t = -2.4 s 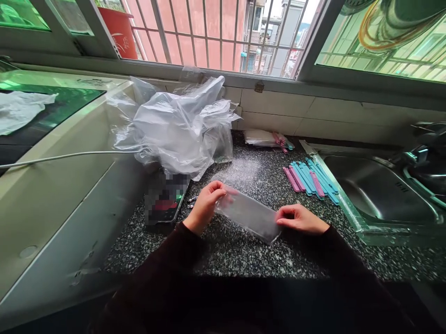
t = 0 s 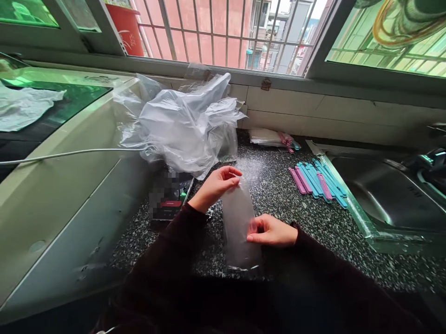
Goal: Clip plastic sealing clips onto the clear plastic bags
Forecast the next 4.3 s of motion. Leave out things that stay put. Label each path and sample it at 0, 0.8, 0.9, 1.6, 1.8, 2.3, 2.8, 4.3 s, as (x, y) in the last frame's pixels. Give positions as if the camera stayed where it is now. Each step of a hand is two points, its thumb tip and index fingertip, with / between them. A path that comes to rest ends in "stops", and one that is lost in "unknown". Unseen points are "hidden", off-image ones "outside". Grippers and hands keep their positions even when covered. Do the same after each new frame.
folded clear plastic bag: (240, 225) (252, 220) (251, 225) (248, 229) (246, 222) (239, 218) (237, 216) (236, 224)
pink sealing clip: (297, 181) (297, 181) (297, 181) (297, 181) (297, 181) (297, 181) (292, 178) (251, 193)
left hand: (244, 181)/(241, 177) (262, 201)/(256, 207) (264, 205)/(257, 211) (262, 196)/(257, 203) (258, 190)/(254, 196) (248, 194)/(241, 198) (245, 192)/(240, 195) (244, 196)/(245, 197)
right hand: (246, 244)/(251, 243) (274, 191)/(269, 191) (272, 193)/(269, 193) (264, 200)/(262, 200) (259, 207)/(261, 210) (303, 185)/(306, 188) (298, 187)/(300, 190) (263, 201)/(263, 205)

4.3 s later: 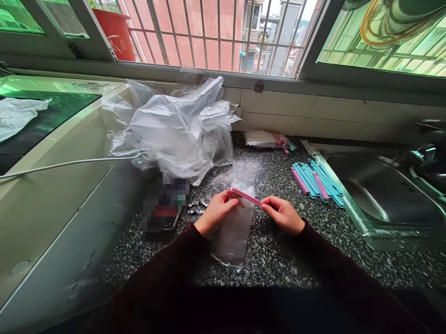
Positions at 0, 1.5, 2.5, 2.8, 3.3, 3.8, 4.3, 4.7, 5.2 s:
folded clear plastic bag: (233, 229) (229, 229) (230, 237) (231, 239) (231, 242) (231, 243) (232, 241) stops
left hand: (241, 201)/(242, 201) (239, 193)/(236, 201) (244, 199)/(245, 204) (232, 185)/(247, 207) (237, 189)/(242, 209) (234, 190)/(239, 206) (232, 188)/(241, 206) (231, 187)/(239, 205) (229, 186)/(239, 204)
right hand: (261, 205)/(260, 209) (273, 196)/(267, 200) (261, 209)/(258, 206) (260, 210)/(257, 208) (260, 211)/(256, 210) (260, 211)/(257, 210) (260, 210)/(255, 206) (262, 210)/(257, 203) (264, 208)/(261, 203)

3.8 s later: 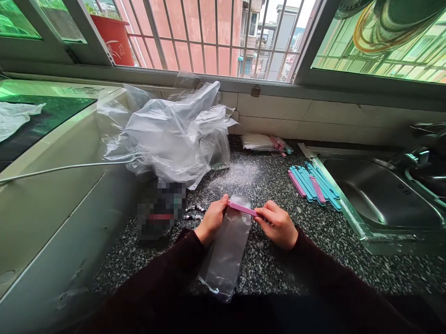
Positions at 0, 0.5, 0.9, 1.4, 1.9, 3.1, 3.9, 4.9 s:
folded clear plastic bag: (227, 249) (228, 247) (227, 246) (228, 244) (227, 240) (226, 238) hidden (229, 237)
pink sealing clip: (242, 209) (242, 207) (243, 207) (245, 206) (259, 207) (262, 202) stops
left hand: (230, 194)/(236, 211) (229, 192)/(238, 211) (227, 191)/(235, 210) (226, 191)/(236, 208) (221, 189)/(232, 207) (217, 189)/(227, 203) unknown
right hand: (257, 215)/(253, 214) (257, 214)/(252, 211) (259, 214)/(254, 207) (261, 212)/(258, 207) (264, 212)/(263, 207) (266, 207)/(264, 203) (265, 208)/(263, 204) (262, 207)/(261, 205)

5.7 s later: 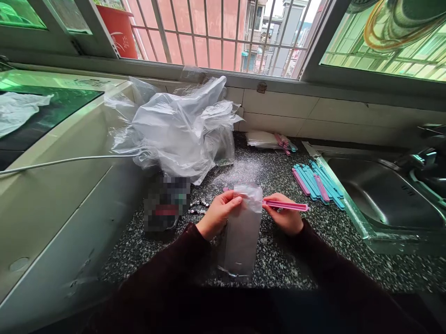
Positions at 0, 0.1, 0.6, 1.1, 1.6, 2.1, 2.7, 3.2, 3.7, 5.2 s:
folded clear plastic bag: (242, 232) (241, 233) (233, 237) (233, 234) (234, 233) (235, 230) (235, 227) (237, 225) (236, 230) (239, 230)
pink sealing clip: (266, 203) (266, 204) (266, 202) (264, 202) (264, 202) (262, 203) (261, 202) (263, 203) (251, 200) (248, 200)
right hand: (264, 203)/(263, 202) (263, 204)/(262, 203) (266, 204)/(266, 202) (264, 205)/(263, 204) (264, 205)/(264, 205) (261, 207)/(260, 206) (266, 206)/(263, 200) (266, 206)/(268, 203) (260, 208)/(256, 202) (265, 204)/(268, 192)

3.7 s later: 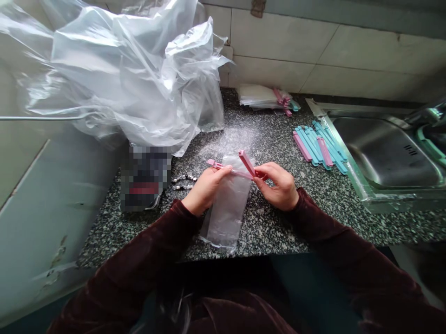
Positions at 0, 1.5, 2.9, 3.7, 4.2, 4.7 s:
folded clear plastic bag: (229, 204) (230, 205) (241, 189) (234, 196) (232, 204) (264, 137)
pink sealing clip: (245, 171) (242, 170) (252, 157) (235, 161) (240, 167) (273, 115)
left hand: (236, 167)/(238, 173) (232, 163)/(230, 171) (248, 187)/(241, 195) (230, 162)/(234, 163) (237, 168)/(236, 171) (256, 150)/(252, 150)
right hand: (255, 178)/(251, 172) (261, 174)/(264, 160) (268, 165)/(270, 170) (247, 189)/(251, 189) (260, 176)/(258, 170) (289, 125)/(291, 126)

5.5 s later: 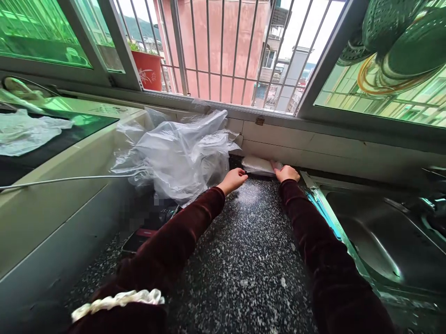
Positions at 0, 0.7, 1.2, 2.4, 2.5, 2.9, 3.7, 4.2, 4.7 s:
crinkled clear plastic bag: hidden (215, 152) (260, 215) (261, 309) (264, 314) (264, 314) (261, 317) (257, 288) (259, 273)
left hand: (248, 176)/(247, 173) (200, 174)/(200, 166) (236, 211)/(243, 204) (238, 294)/(247, 274) (252, 258)/(254, 245) (252, 241)/(255, 223) outside (213, 289)/(219, 269) (217, 224)/(216, 216)
right hand: (275, 168)/(280, 170) (236, 135)/(233, 137) (285, 244)/(284, 247) (301, 277)/(315, 291) (309, 288)/(319, 303) (329, 333)/outside (269, 223)/(268, 221) (255, 210)/(254, 211) (258, 192)/(257, 193)

